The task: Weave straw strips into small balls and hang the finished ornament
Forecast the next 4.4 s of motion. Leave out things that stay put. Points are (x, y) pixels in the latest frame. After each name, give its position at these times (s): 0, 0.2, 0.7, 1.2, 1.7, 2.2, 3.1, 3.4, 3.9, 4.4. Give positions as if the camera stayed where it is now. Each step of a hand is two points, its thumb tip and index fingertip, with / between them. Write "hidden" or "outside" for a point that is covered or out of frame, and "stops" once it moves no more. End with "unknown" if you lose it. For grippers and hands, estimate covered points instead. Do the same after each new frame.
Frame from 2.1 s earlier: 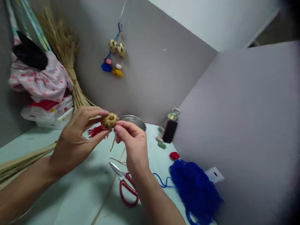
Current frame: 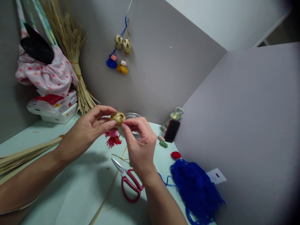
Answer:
woven straw ball ornament with red tassel: (117, 121) (118, 120) (118, 120) (118, 119) (118, 123) (113, 126) (107, 131) (108, 139) (111, 145) (110, 134)
left hand: (119, 120)/(116, 113) (120, 121)/(117, 113) (120, 120)/(116, 113) (119, 122)/(116, 113) (119, 126)/(117, 115) (115, 116)/(115, 115) (112, 120)/(110, 124) (109, 124)/(106, 128) (116, 122)/(111, 126) (114, 120)/(108, 118)
right hand: (124, 123)/(120, 127) (124, 123)/(121, 128) (125, 123)/(120, 129) (123, 123)/(119, 129) (122, 122)/(122, 121) (119, 124)/(115, 124) (113, 130)/(108, 126) (111, 137)/(110, 134) (113, 136)/(113, 136) (114, 129)/(117, 128)

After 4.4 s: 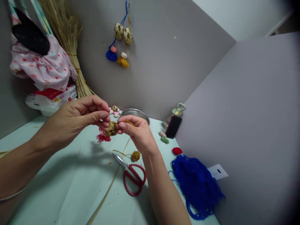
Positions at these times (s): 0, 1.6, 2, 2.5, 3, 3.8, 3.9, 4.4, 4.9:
woven straw ball ornament with red tassel: (111, 129) (123, 138) (135, 130) (149, 133) (117, 146) (115, 137) (120, 135) (119, 142) (118, 143)
left hand: (115, 114)/(108, 113) (121, 121)/(133, 122) (126, 123)/(131, 122) (120, 115)/(118, 113) (127, 124)/(113, 127) (121, 116)/(120, 119) (121, 119)/(120, 123) (120, 131)/(113, 133) (114, 131)/(105, 134)
right hand: (115, 124)/(118, 123) (122, 119)/(125, 121) (142, 111)/(144, 113) (149, 111)/(153, 114) (109, 132)/(118, 134) (112, 124)/(115, 130) (116, 123)/(118, 129) (117, 132)/(118, 139) (114, 133)/(116, 141)

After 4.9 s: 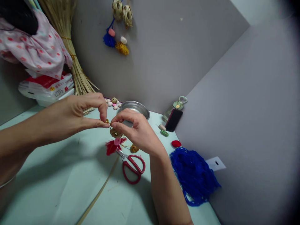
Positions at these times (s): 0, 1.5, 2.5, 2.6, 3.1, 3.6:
woven straw ball ornament with red tassel: (116, 133) (115, 127) (114, 125) (114, 124) (114, 124) (114, 131)
left hand: (111, 120)/(102, 123) (119, 118)/(114, 114) (120, 119)/(119, 120) (119, 115)/(118, 120) (117, 112)/(114, 117) (121, 121)/(115, 123)
right hand: (111, 123)/(113, 131) (115, 115)/(118, 120) (119, 112)/(120, 111) (119, 113)/(120, 111) (112, 115)/(120, 119) (115, 112)/(120, 117)

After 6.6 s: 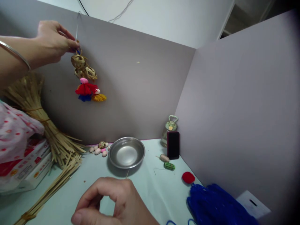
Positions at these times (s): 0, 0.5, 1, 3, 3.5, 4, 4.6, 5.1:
right hand: outside/(68, 219) outside/(70, 223) outside unknown

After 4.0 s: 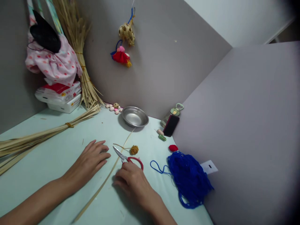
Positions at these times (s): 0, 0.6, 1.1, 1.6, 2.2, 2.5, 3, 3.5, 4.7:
red-handled scissors: (127, 160) (127, 160) (127, 160) (127, 160) (127, 160) (125, 164) (151, 152) (153, 155) (153, 155)
single long straw strip: (111, 172) (111, 172) (111, 172) (111, 172) (111, 172) (111, 172) (112, 165) (111, 168) (97, 141)
left hand: (105, 158)/(110, 159) (84, 141)/(84, 137) (107, 175)/(111, 171) (108, 170)/(105, 176) (103, 160)/(103, 162) (106, 162)/(106, 163) (102, 181)/(101, 178) (97, 181)/(93, 184) (91, 148)/(85, 154)
right hand: (115, 181)/(115, 180) (118, 182)/(116, 185) (108, 184)/(114, 171) (122, 168)/(122, 169) (150, 150)/(147, 146) (129, 170)/(126, 163) (151, 154)/(149, 152) (122, 186)/(117, 185) (107, 168)/(108, 171)

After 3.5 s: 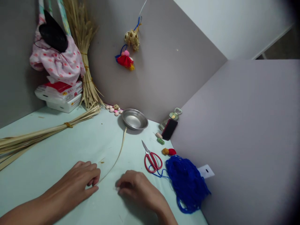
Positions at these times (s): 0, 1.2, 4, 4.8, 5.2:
single long straw strip: (110, 171) (96, 142) hidden (124, 159) (132, 158)
left hand: (95, 184)/(91, 187) (92, 150)/(85, 156) unknown
right hand: (121, 190)/(116, 188) (105, 171)/(106, 174) unknown

